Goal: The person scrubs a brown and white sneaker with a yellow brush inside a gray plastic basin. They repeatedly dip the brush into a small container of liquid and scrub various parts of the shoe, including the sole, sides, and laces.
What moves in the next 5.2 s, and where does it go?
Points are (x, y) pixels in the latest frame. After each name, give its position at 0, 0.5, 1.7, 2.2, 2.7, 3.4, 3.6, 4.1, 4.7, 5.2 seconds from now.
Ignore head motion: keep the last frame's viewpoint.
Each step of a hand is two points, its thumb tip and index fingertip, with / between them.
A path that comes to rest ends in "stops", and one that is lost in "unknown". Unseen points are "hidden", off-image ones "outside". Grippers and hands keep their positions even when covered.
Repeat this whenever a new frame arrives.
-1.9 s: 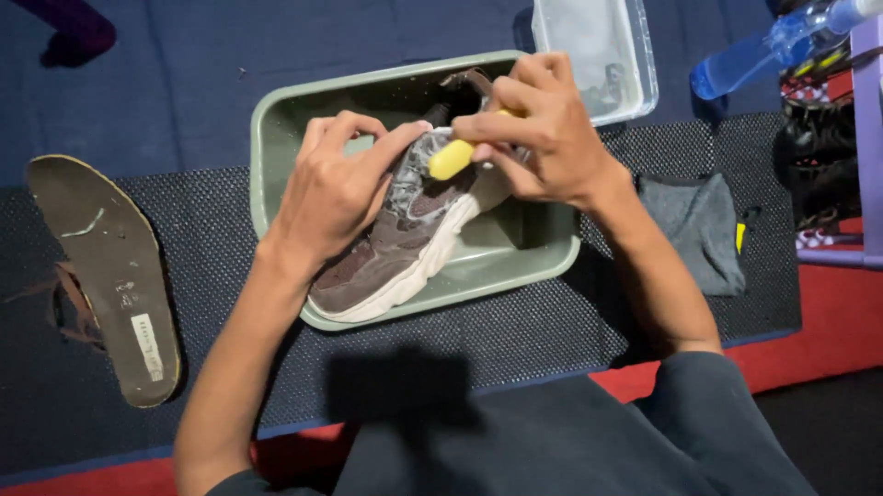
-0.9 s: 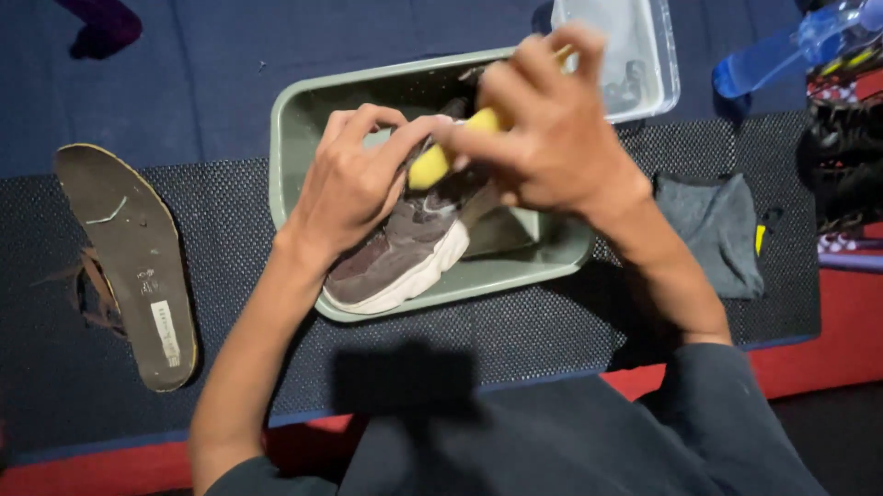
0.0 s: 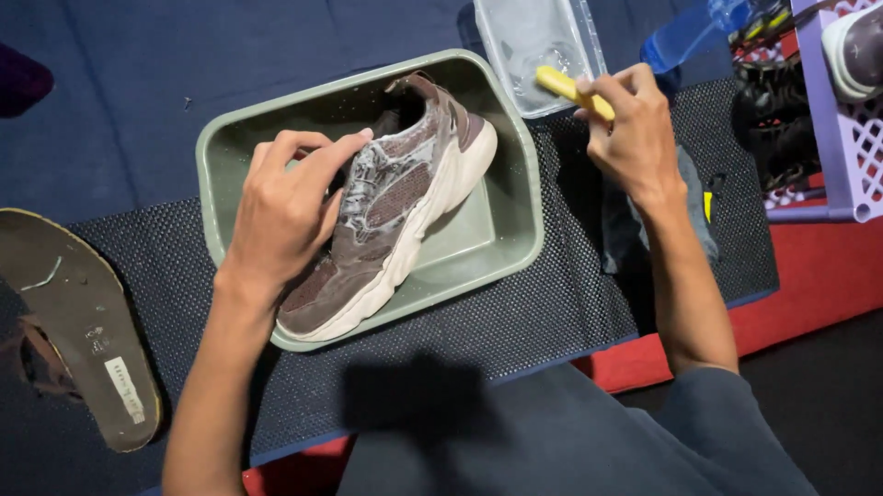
yellow brush: (590, 99) (596, 95) (594, 90) (590, 96) (584, 101) (594, 101) (605, 98) (607, 105) (499, 167) (459, 166)
left hand: (335, 179)/(357, 135) (339, 180)/(358, 133) (322, 178)/(362, 131) (334, 174)/(361, 136) (351, 174)/(361, 138) (354, 169)/(363, 140) (355, 171)/(362, 143) (352, 174)/(360, 142) (341, 178)/(362, 139) (342, 169)/(361, 138)
right hand: (589, 107)/(592, 88) (597, 108)/(594, 87) (588, 110)/(593, 97) (584, 113)/(588, 91) (588, 115)/(582, 91) (592, 112)/(587, 95) (601, 111)/(593, 100) (599, 111)/(599, 103) (500, 162)/(497, 159) (466, 147)/(445, 164)

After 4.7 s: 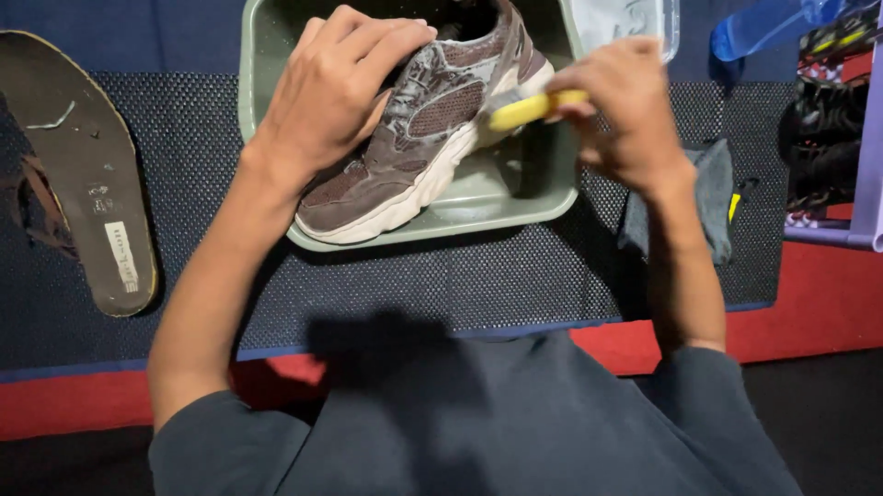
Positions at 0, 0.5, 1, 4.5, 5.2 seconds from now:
yellow brush: (549, 102) (511, 88) (508, 96) (555, 9) (542, 75)
right hand: (551, 97)/(549, 92) (522, 70)/(498, 81) (527, 85)/(494, 94) (609, 53)/(588, 44) (598, 46)/(570, 48)

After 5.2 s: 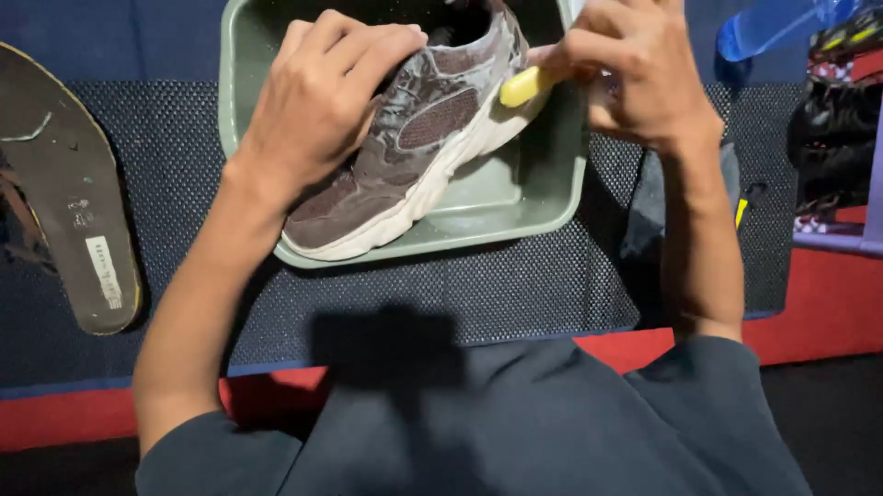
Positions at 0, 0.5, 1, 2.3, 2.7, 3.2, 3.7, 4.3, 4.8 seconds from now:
yellow brush: (541, 77) (574, 7) (551, 46) (678, 57) (691, 50) (682, 50) (703, 47) (669, 83) (667, 90)
right hand: (600, 47)/(570, 49) (616, 34)/(587, 17) (607, 48)/(550, 39) (672, 51)/(678, 48) (688, 36)/(688, 45) (684, 48)/(685, 43) (707, 68)/(702, 26) (647, 99)/(681, 59) outside

